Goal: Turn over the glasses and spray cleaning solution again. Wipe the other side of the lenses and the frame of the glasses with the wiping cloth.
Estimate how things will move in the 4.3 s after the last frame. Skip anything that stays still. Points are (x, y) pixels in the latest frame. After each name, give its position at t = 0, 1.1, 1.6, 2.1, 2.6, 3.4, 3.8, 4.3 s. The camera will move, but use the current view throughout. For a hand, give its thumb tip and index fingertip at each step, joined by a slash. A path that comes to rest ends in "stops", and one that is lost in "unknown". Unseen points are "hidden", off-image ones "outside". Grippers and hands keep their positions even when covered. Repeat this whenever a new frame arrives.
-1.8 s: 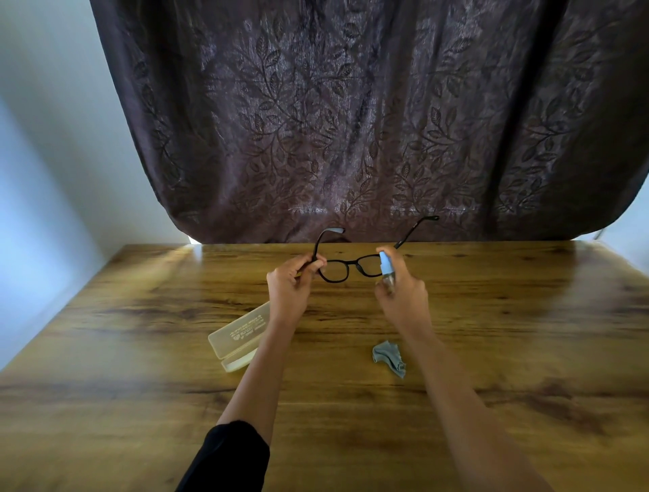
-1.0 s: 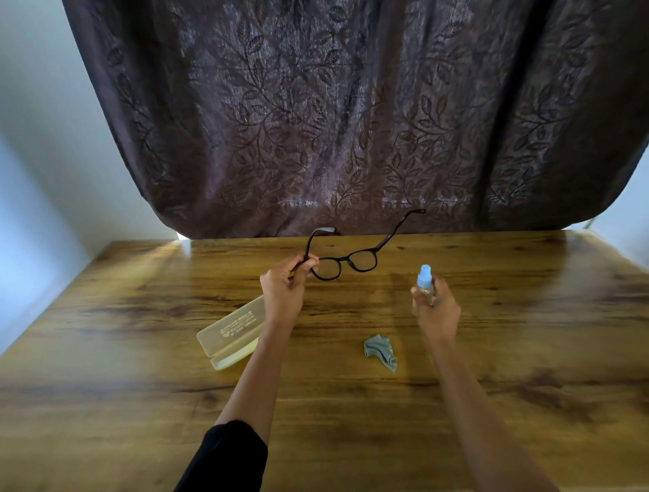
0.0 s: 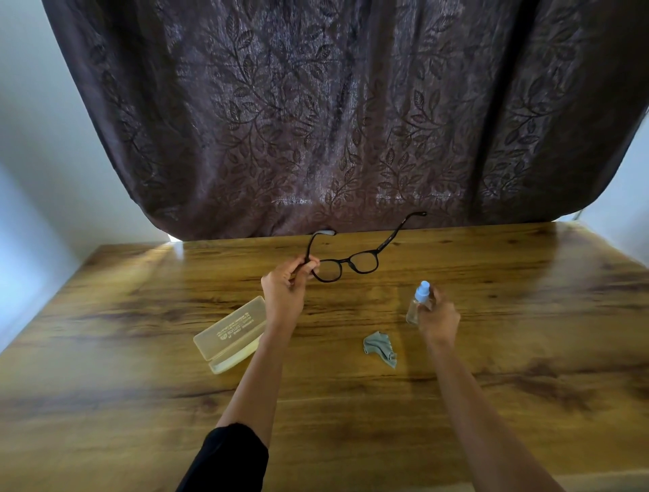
black-framed glasses: (345, 262) (333, 266) (333, 274) (326, 278) (316, 284) stops
grey-green wiping cloth: (380, 348) (375, 351) (344, 282) (311, 288) (305, 294) (306, 295) (299, 296) (290, 294)
left hand: (308, 263)/(313, 256) (296, 270)/(303, 262) (300, 275)/(303, 268) (293, 279)/(299, 275) (287, 285)/(291, 278) (285, 286)/(293, 279) (281, 286)/(288, 281) (276, 281)/(285, 276)
right hand: (420, 306)/(436, 284) (373, 349)/(368, 341) (338, 281)/(343, 269) (316, 291)/(315, 285) (315, 293)/(314, 283) (315, 292)/(314, 285) (305, 295)/(305, 286) (291, 291)/(291, 284)

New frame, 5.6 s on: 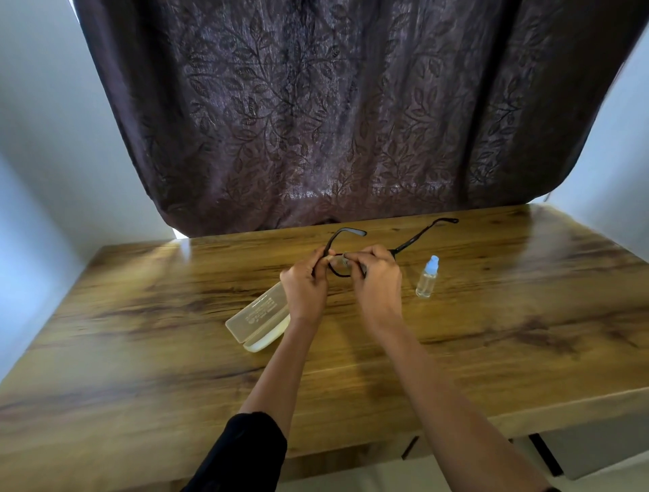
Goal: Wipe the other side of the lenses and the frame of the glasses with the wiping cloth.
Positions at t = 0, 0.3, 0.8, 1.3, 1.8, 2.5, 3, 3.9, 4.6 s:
grey-green wiping cloth: (345, 264) (381, 253) (365, 266) (366, 267) (380, 264) (378, 264) (366, 268) stops
left hand: (324, 254)/(331, 249) (314, 254)/(320, 252) (312, 252)/(323, 247) (312, 252)/(321, 247) (316, 251)/(324, 245) (314, 251)/(319, 245) (315, 249)/(321, 243) (312, 247)/(323, 242) (318, 252)/(325, 246)
right hand: (352, 260)/(349, 253) (386, 253)/(386, 242) (369, 262)/(366, 255) (371, 263)/(368, 256) (386, 262)/(383, 255) (386, 266)/(382, 256) (373, 267)/(369, 258) (375, 260)/(373, 252) (378, 265)/(373, 254)

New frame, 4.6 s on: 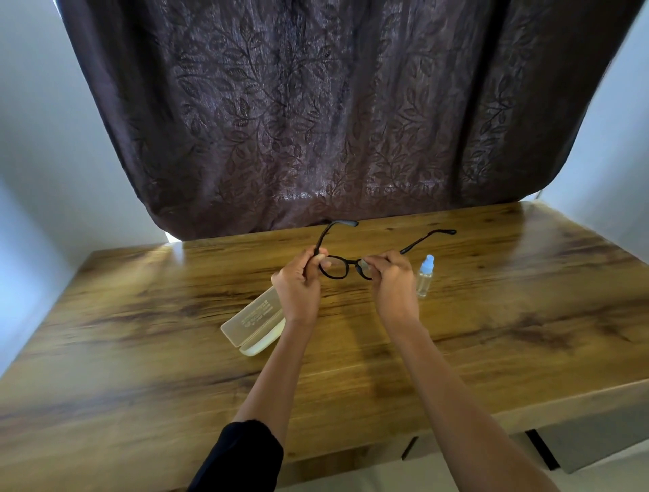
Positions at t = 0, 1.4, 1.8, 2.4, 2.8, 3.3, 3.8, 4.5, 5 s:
black-framed glasses: (353, 263) (348, 259) (346, 262) (343, 260) (349, 254) (352, 258) (346, 263) (323, 267) (320, 289)
grey-green wiping cloth: (365, 268) (374, 250) (348, 254) (349, 253) (396, 255) (382, 254) (349, 258) (410, 256) (412, 263)
left hand: (313, 253)/(320, 247) (341, 255)/(341, 250) (340, 257)/(345, 251) (340, 251)/(340, 249) (333, 258)/(333, 252) (341, 254)/(340, 251) (340, 254)/(340, 253) (298, 237)/(296, 234) (288, 271)/(297, 273)
right hand: (374, 266)/(368, 255) (383, 253)/(376, 243) (359, 263)/(351, 249) (362, 262)/(354, 249) (399, 252)/(396, 245) (384, 256)/(378, 247) (357, 263)/(350, 251) (421, 241)/(417, 233) (409, 225)/(384, 246)

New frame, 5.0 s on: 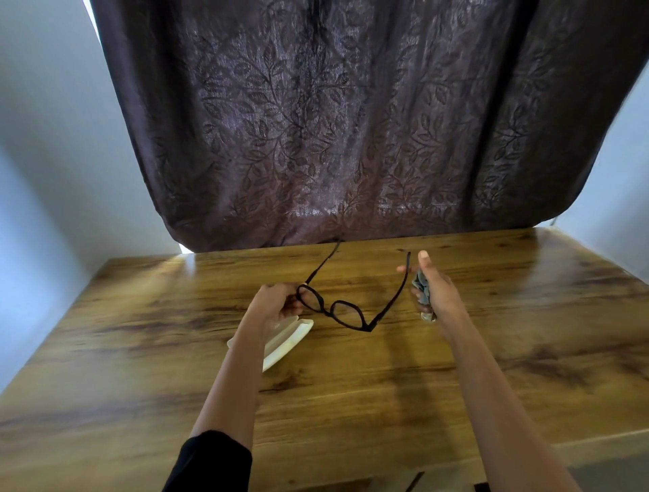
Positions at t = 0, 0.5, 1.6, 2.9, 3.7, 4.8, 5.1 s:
black-framed glasses: (329, 309) (328, 292) (346, 280) (348, 283) (342, 280) (346, 283) (353, 284)
grey-green wiping cloth: (422, 288) (412, 297) (414, 295) (357, 274) (367, 273) (390, 278) (361, 277)
left hand: (297, 290)/(306, 292) (299, 290)/(306, 295) (343, 278)/(345, 269) (343, 281)/(350, 274) (332, 283)/(340, 271) (335, 276)/(341, 268) (351, 274)/(356, 275)
right hand: (420, 251)/(394, 270) (405, 261)/(399, 277) (421, 261)/(407, 271) (363, 285)/(354, 268) (373, 281)/(367, 266) (401, 278)/(394, 264) (370, 287)/(363, 266)

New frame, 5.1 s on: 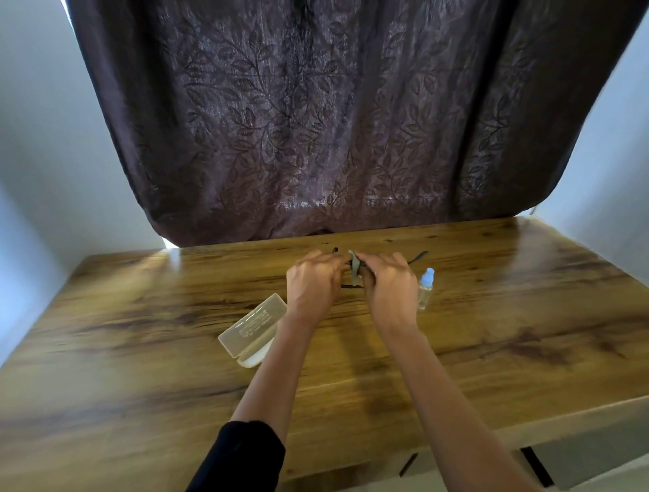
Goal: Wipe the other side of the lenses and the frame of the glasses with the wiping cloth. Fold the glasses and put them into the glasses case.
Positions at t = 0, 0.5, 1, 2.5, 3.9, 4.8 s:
black-framed glasses: (347, 274) (345, 276) (347, 275) (319, 261) (346, 268) (350, 272)
grey-green wiping cloth: (356, 266) (354, 269) (362, 272) (390, 307) (387, 325) (387, 325)
left hand: (345, 264)/(350, 265) (342, 266)/(350, 266) (337, 266)/(347, 261) (301, 246)/(300, 241) (310, 251)/(307, 244) (313, 261)/(316, 249)
right hand: (364, 276)/(356, 255) (362, 276)/(358, 259) (373, 279)/(366, 261) (393, 305)/(384, 303) (383, 262)/(384, 253) (382, 273)/(379, 270)

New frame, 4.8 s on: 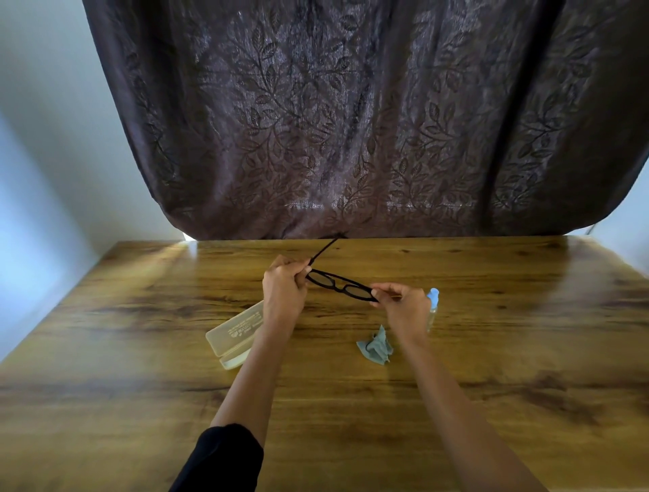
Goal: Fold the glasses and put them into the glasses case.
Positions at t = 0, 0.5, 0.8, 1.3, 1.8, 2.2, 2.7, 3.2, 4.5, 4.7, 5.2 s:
black-framed glasses: (340, 284) (350, 282) (355, 280) (349, 277) (335, 276) (286, 291) (253, 295) (253, 296) (309, 325) stops
translucent cream glasses case: (238, 336) (238, 336) (238, 336) (238, 336) (238, 336) (238, 336) (238, 336) (245, 330) (296, 315) stops
left hand: (301, 269)/(306, 257) (316, 274)/(321, 264) (321, 279)/(324, 268) (310, 267)/(314, 272) (276, 269)/(277, 272) (207, 319)/(189, 315) (205, 336)/(195, 340) (217, 340)/(213, 342) (271, 304)/(271, 301) (271, 305)/(271, 301) (276, 319)/(274, 309)
right hand: (375, 289)/(372, 285) (385, 283)/(388, 280) (389, 280)/(391, 274) (387, 269)/(377, 262) (369, 271)/(362, 271) (319, 282)/(313, 282) (284, 284)/(281, 285) (285, 287)/(282, 287) (340, 316)/(341, 320) (331, 320)/(338, 321) (328, 327)/(339, 322)

